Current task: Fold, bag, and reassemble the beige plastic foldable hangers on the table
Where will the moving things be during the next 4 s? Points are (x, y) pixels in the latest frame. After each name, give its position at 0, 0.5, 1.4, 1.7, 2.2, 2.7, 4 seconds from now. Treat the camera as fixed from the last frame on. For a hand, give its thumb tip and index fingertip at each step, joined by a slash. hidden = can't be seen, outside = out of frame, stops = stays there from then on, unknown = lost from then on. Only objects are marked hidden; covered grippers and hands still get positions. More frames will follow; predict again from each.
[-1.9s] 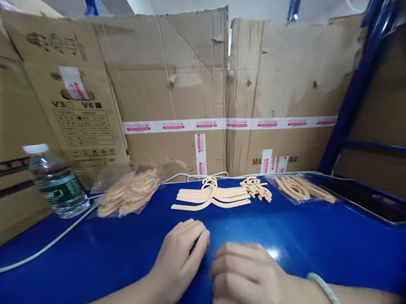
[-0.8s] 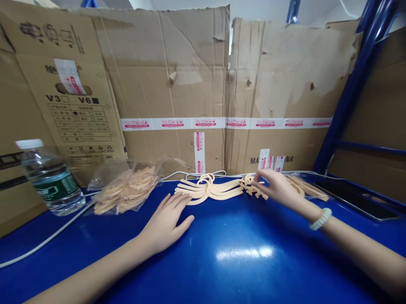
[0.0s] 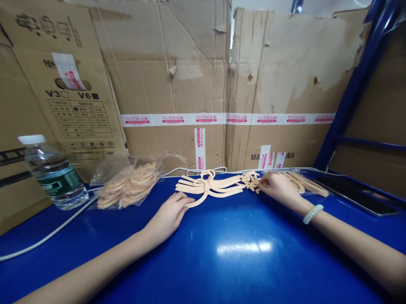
beige plastic hanger body: (207, 192) (209, 193) (206, 192) (207, 192) (206, 194) (207, 192) (205, 207)
small beige hanger end piece: hidden hidden (251, 184) (252, 184) (251, 185) (254, 182) (266, 221)
left hand: (187, 205)/(196, 203) (186, 204)/(198, 203) (183, 202)/(193, 201) (183, 202)/(193, 201) (182, 202)/(193, 201) (183, 203)/(195, 200) (182, 218)/(186, 218)
right hand: (260, 183)/(262, 188) (263, 184)/(262, 184) (243, 194)/(245, 197) (242, 197)/(248, 197) (241, 194)/(246, 196) (239, 193)/(248, 194) (252, 213)/(253, 208)

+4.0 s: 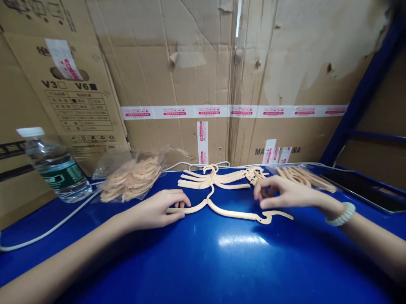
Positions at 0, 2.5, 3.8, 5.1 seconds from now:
small beige hanger end piece: (271, 216) hidden (267, 204) (267, 204)
left hand: (185, 212)/(189, 212) (201, 288)/(209, 271) (184, 200)/(191, 190) (189, 200)/(199, 199)
right hand: (258, 209)/(258, 203) (247, 191)/(239, 183) (248, 188)/(252, 186) (259, 169)/(258, 172)

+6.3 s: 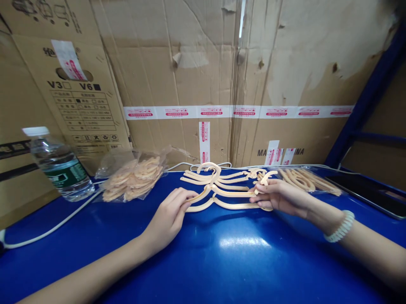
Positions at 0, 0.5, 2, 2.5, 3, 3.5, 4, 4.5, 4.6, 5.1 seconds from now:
beige plastic hanger body: (214, 200) (214, 200) (214, 200) (214, 200) (214, 208) stops
beige plastic hanger body: (212, 187) (214, 192) (208, 187) (213, 200) (214, 201) stops
small beige hanger end piece: (265, 178) (263, 181) (270, 189) (273, 203) (273, 204) stops
left hand: (189, 200)/(199, 199) (189, 202)/(199, 202) (188, 199)/(191, 201) (187, 218)/(192, 217) (193, 214)/(203, 207) (192, 212)/(201, 209) (186, 205)/(196, 207) (184, 206)/(192, 211) (184, 204)/(193, 211) (186, 203)/(194, 207)
right hand: (251, 188)/(256, 191) (252, 193)/(258, 195) (270, 173)/(274, 180) (262, 195)/(277, 200) (257, 217)/(258, 213) (259, 216)/(259, 212) (252, 191)/(256, 196) (254, 186)/(263, 195) (254, 185)/(262, 194) (261, 172)/(266, 182)

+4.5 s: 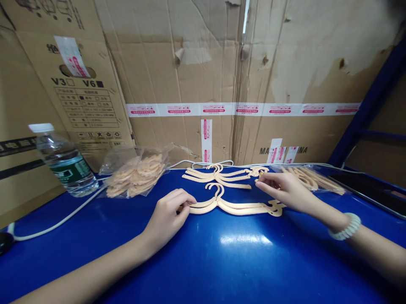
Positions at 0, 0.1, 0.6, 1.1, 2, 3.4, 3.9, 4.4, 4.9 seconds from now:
beige plastic hanger body: (218, 180) (218, 180) (218, 180) (218, 180) (221, 172) (215, 183) (212, 182) (211, 182) (214, 185)
small beige hanger end piece: hidden hidden hidden hidden hidden hidden hidden (255, 167) (262, 173)
left hand: (186, 202)/(194, 208) (186, 201)/(195, 208) (188, 200)/(196, 203) (190, 201)/(197, 203) (191, 199)/(195, 200) (195, 205)/(207, 198) (193, 202)/(204, 195) stops
right hand: (256, 183)/(265, 193) (256, 182)/(264, 192) (263, 170)/(269, 180) (256, 185)/(253, 185) (258, 181)/(252, 187) (263, 184)/(253, 181) (266, 165)/(262, 166) (260, 180)/(259, 171) (255, 186)/(259, 185)

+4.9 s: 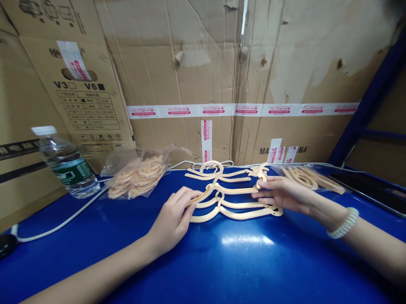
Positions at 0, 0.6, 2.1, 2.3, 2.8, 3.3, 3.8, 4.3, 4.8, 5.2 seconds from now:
beige plastic hanger body: (214, 185) (215, 186) (215, 186) (215, 186) (217, 188) (217, 189) (212, 180) (215, 186) (216, 217) (220, 214)
small beige hanger end piece: (262, 173) (261, 178) (261, 173) (260, 173) (262, 174) (265, 172) (268, 168) (279, 170) (289, 229) (284, 222)
left hand: (194, 202)/(205, 197) (194, 202)/(205, 197) (194, 201)/(206, 197) (194, 203)/(206, 198) (193, 204)/(206, 199) (194, 204)/(207, 200) (197, 204)/(207, 195) (194, 200)/(200, 200) (194, 235)/(201, 233) (202, 223)/(200, 229)
right hand: (255, 186)/(260, 184) (257, 190)/(263, 185) (255, 184)/(259, 187) (255, 185)/(261, 187) (257, 187)/(260, 190) (257, 183)/(262, 187) (258, 178)/(261, 177) (277, 172)/(274, 173) (277, 216)/(277, 212) (257, 224)/(264, 219)

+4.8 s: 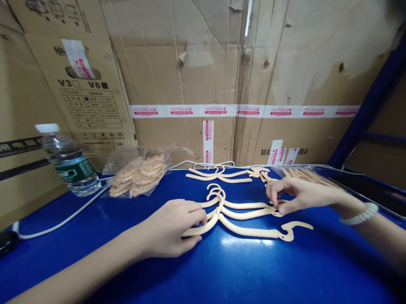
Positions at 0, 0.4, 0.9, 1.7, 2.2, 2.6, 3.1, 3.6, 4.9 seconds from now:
beige plastic hanger body: (221, 209) (222, 208) (221, 203) (219, 200) stops
beige plastic hanger body: (218, 216) (222, 213) (221, 208) (219, 205) stops
small beige hanger end piece: (290, 230) (285, 223) (287, 218) hidden hidden (278, 207) stops
left hand: (196, 234)/(203, 232) (203, 222)/(202, 228) (198, 209)/(198, 217) (194, 207)/(199, 213) (195, 210)/(200, 216) (195, 211)/(202, 216) (189, 214)/(205, 222) (195, 217)/(206, 229) (196, 216)/(208, 227)
right hand: (278, 217)/(278, 212) (259, 224)/(265, 220) (260, 196)/(261, 195) (259, 207)/(258, 201) (260, 213)/(257, 200) (262, 180)/(263, 183) (267, 172)/(271, 178) (270, 169)/(274, 176) (271, 168)/(274, 174)

